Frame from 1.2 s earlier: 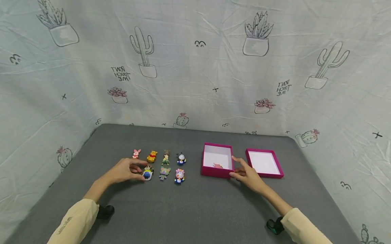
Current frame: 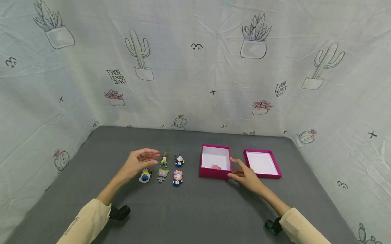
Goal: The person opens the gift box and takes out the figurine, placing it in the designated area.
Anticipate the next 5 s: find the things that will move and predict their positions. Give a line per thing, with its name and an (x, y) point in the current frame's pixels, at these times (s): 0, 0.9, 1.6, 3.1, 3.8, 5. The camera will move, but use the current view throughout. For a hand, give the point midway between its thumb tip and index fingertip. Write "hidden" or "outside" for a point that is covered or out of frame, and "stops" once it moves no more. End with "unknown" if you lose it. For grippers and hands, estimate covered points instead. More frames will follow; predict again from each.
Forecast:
left hand: (154, 159) (193, 163) (203, 164) (209, 167) (213, 169) (216, 169)

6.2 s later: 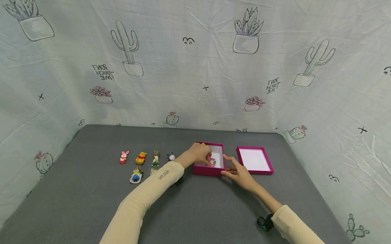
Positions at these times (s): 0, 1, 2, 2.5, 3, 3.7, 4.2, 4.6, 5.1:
pink and green cartoon figurine: (212, 162) (212, 155) (202, 149) (196, 148) (191, 147) (166, 156) (152, 161) (138, 167) (122, 172)
left hand: (208, 164) (211, 158) (202, 150) (197, 149) (191, 147) (166, 158) (152, 163) (137, 169) (121, 173)

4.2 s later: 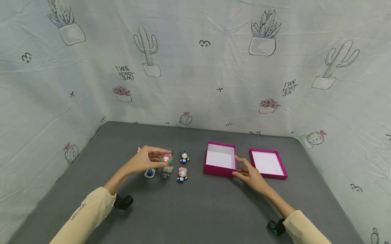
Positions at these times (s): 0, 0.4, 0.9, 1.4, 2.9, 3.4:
pink and green cartoon figurine: (166, 159) (153, 163) (138, 167) (133, 170) stops
left hand: (166, 161) (152, 165) (137, 168) (132, 172) stops

